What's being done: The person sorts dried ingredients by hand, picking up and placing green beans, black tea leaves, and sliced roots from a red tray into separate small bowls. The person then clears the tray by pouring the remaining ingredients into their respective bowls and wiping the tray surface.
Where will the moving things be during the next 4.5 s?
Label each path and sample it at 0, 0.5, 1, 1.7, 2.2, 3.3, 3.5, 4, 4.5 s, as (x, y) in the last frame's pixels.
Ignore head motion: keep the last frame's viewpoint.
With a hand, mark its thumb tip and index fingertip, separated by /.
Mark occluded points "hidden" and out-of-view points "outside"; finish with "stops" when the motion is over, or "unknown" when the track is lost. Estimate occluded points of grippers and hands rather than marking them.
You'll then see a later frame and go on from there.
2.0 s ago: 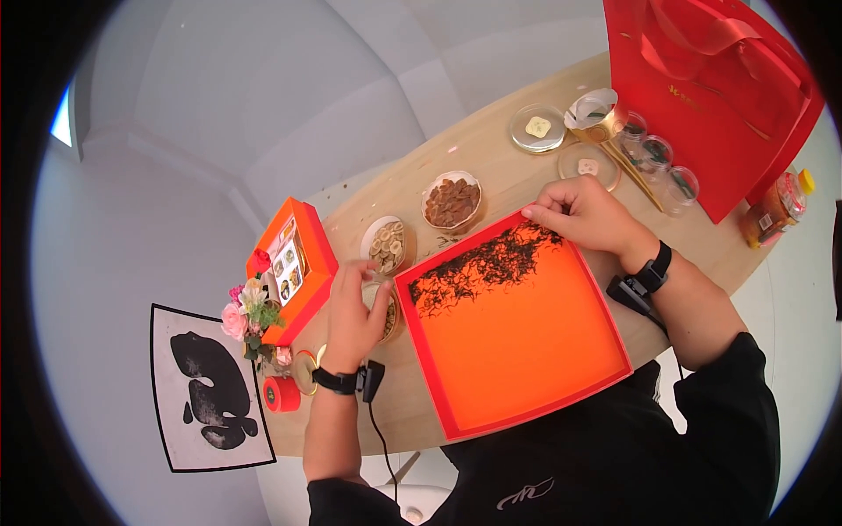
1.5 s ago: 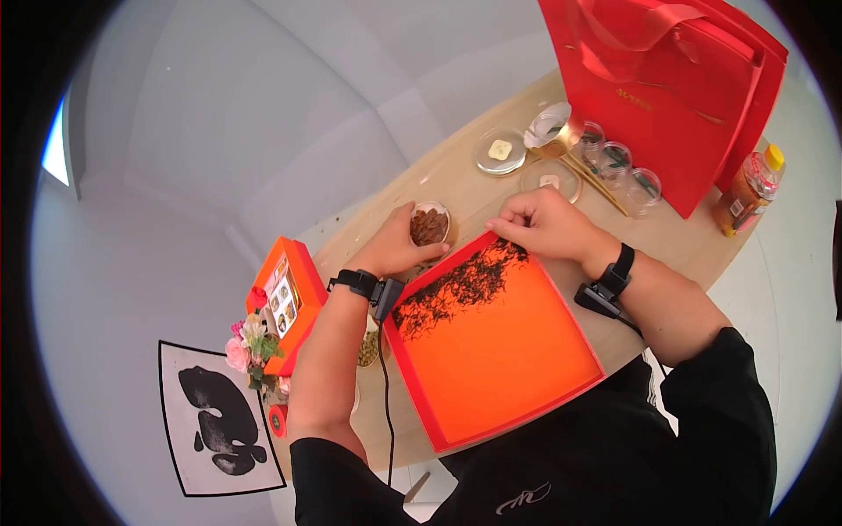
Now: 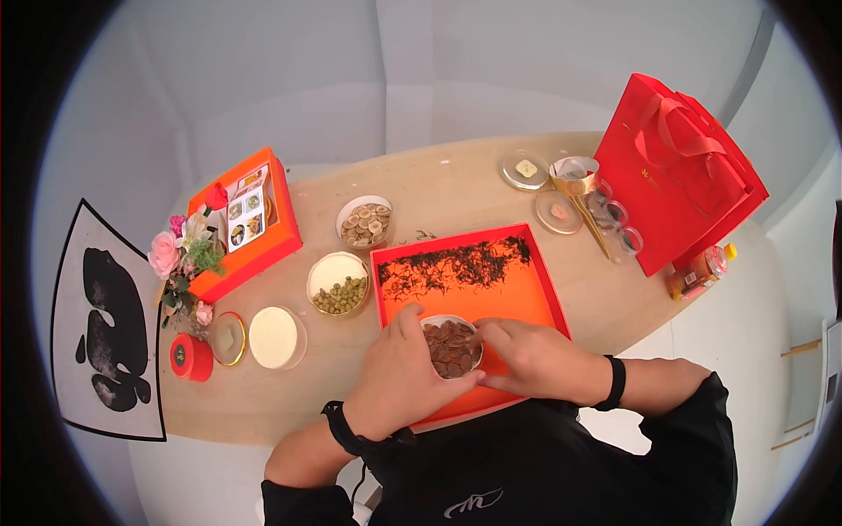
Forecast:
round gold tin with white lining: (450, 347) (438, 347) (424, 350) (417, 348) (424, 352) (438, 345) (441, 346) (450, 342) (479, 340)
brown dried slices: (451, 348) (436, 346) (420, 342) (410, 332) (414, 335) (424, 323) (424, 321) (432, 318) (459, 314)
left hand: (476, 377)/(418, 309) (462, 382)/(399, 311) (442, 384)/(382, 325) (424, 393)/(378, 340) (386, 368)/(363, 339) (311, 308)/(345, 324) stops
right hand: (481, 381)/(486, 339) (482, 367)/(471, 335) (476, 359)/(462, 329) (467, 351)/(452, 324) (470, 347)/(453, 322) (483, 336)/(467, 312) (485, 338)/(469, 313) (493, 335)/(477, 309) (523, 335)/(506, 306)

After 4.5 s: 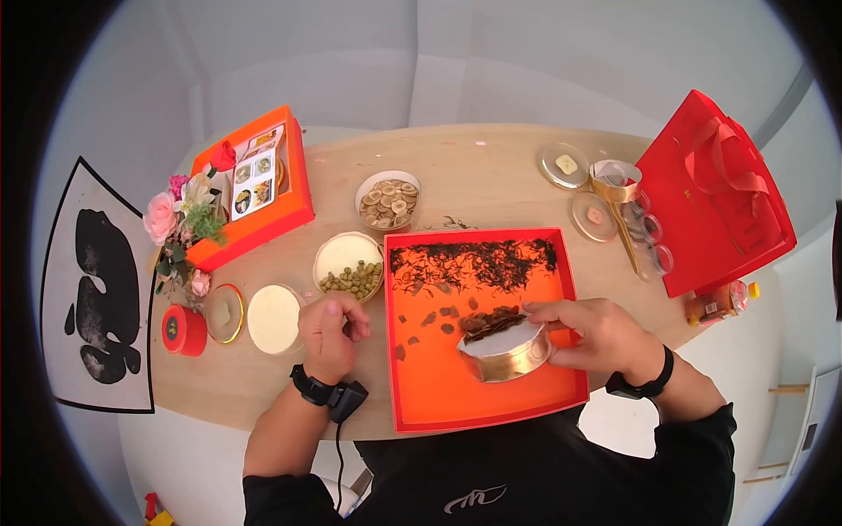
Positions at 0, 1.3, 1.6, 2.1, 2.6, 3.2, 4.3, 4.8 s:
round gold tin with white lining: (504, 350) (557, 346) (533, 358) (467, 363) (439, 367) (511, 347) (527, 343) (520, 339)
brown dried slices: (488, 322) (513, 318) (497, 323) (447, 330) (417, 332) (450, 324) stops
right hand: (550, 351)/(539, 318) (594, 355)/(587, 319) (576, 363)/(563, 329) (517, 364)/(495, 329) (491, 365)/(466, 331) (554, 357)/(539, 330) (569, 359)/(562, 338) (563, 336)/(555, 315)

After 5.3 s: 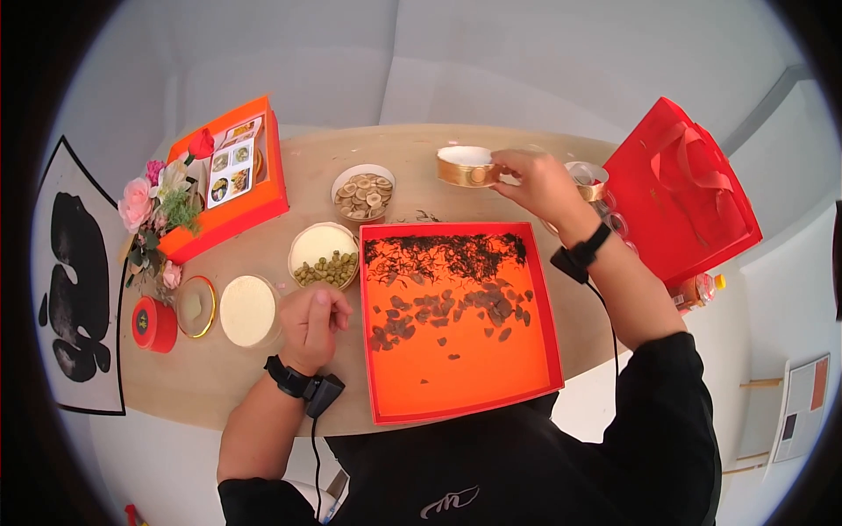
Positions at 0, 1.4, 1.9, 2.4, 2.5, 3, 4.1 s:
round gold tin with white lining: (467, 166) (463, 183) stops
brown dried slices: (450, 310) (445, 307) (446, 307) (449, 305) (448, 305) (454, 305) (476, 291)
right hand: (496, 184)/(495, 159) (508, 317)/(500, 306) (506, 309)/(496, 294) (501, 318)/(498, 305) (501, 321)/(497, 309) (468, 399)/(435, 365) (407, 358)/(383, 305)

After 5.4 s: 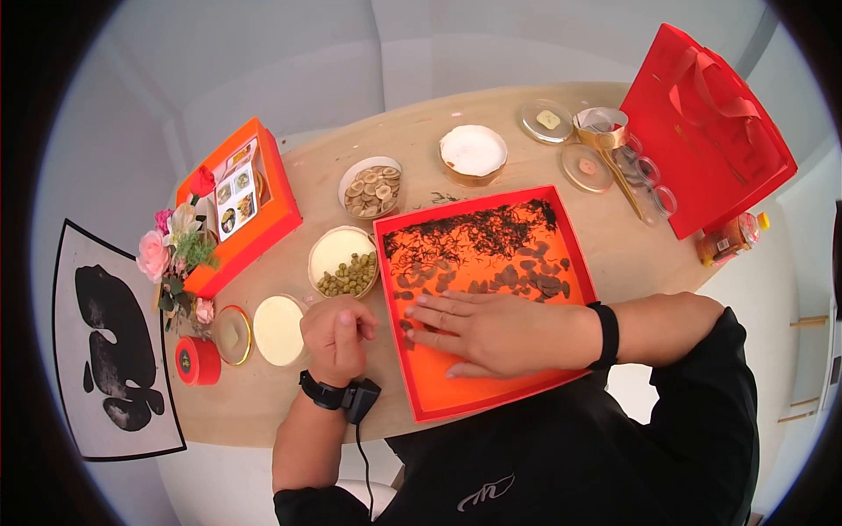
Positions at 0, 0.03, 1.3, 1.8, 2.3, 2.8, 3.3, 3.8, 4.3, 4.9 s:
brown dried slices: (480, 284) (479, 285) (462, 292) (471, 289) (483, 284) stops
right hand: (449, 372)/(417, 325) (446, 374)/(414, 327) (516, 335)/(500, 280) (535, 336)/(521, 284) (541, 364)/(527, 305) (550, 322)/(550, 269) (553, 318)/(553, 273) (551, 315)/(549, 269) (555, 341)/(552, 289) (546, 352)/(546, 295)

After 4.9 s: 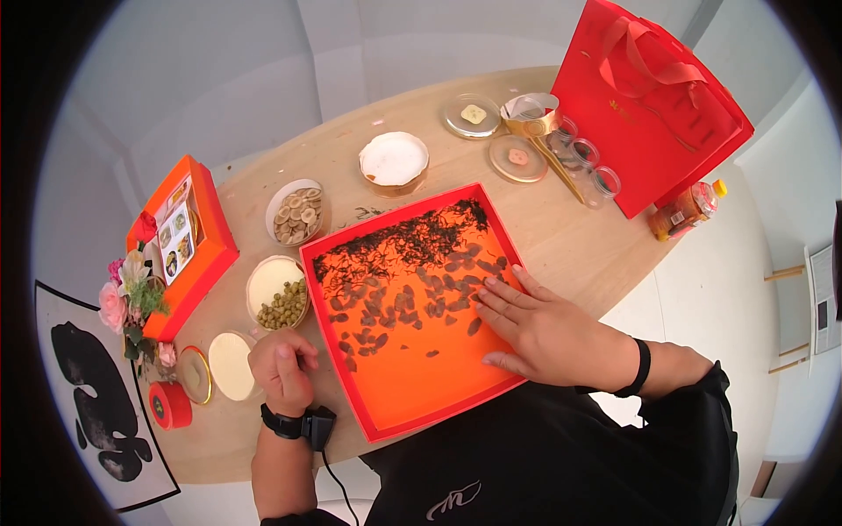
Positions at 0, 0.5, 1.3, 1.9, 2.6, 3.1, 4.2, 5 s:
right hand: (488, 359)/(481, 300) (465, 353)/(449, 297) (473, 387)/(443, 348) (496, 368)/(483, 349) (500, 321)/(494, 305) (501, 308)/(493, 290) (475, 311)/(469, 263) (480, 337)/(457, 284)

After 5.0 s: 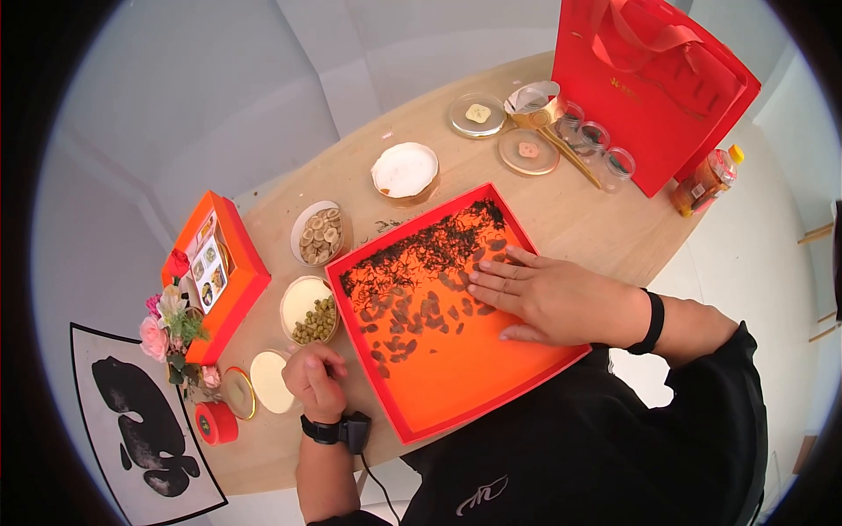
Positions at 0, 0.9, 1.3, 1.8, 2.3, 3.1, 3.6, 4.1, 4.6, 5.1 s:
left hand: (306, 352)/(336, 364) (304, 350)/(335, 361) (303, 351)/(333, 362) (286, 339)/(296, 336) (334, 316)/(319, 294) (331, 305)/(327, 300) (328, 303)/(327, 308) (314, 303)/(312, 299) (306, 288)/(284, 269) (343, 223)/(299, 210)
right hand: (503, 336)/(476, 285) (470, 358)/(435, 307) (461, 289)/(437, 249) (494, 161)/(498, 159) (490, 168)/(496, 170) (484, 181)/(490, 182) (480, 188)/(487, 189) (478, 187)/(486, 186) (479, 188)/(486, 188) (487, 185)/(491, 184)

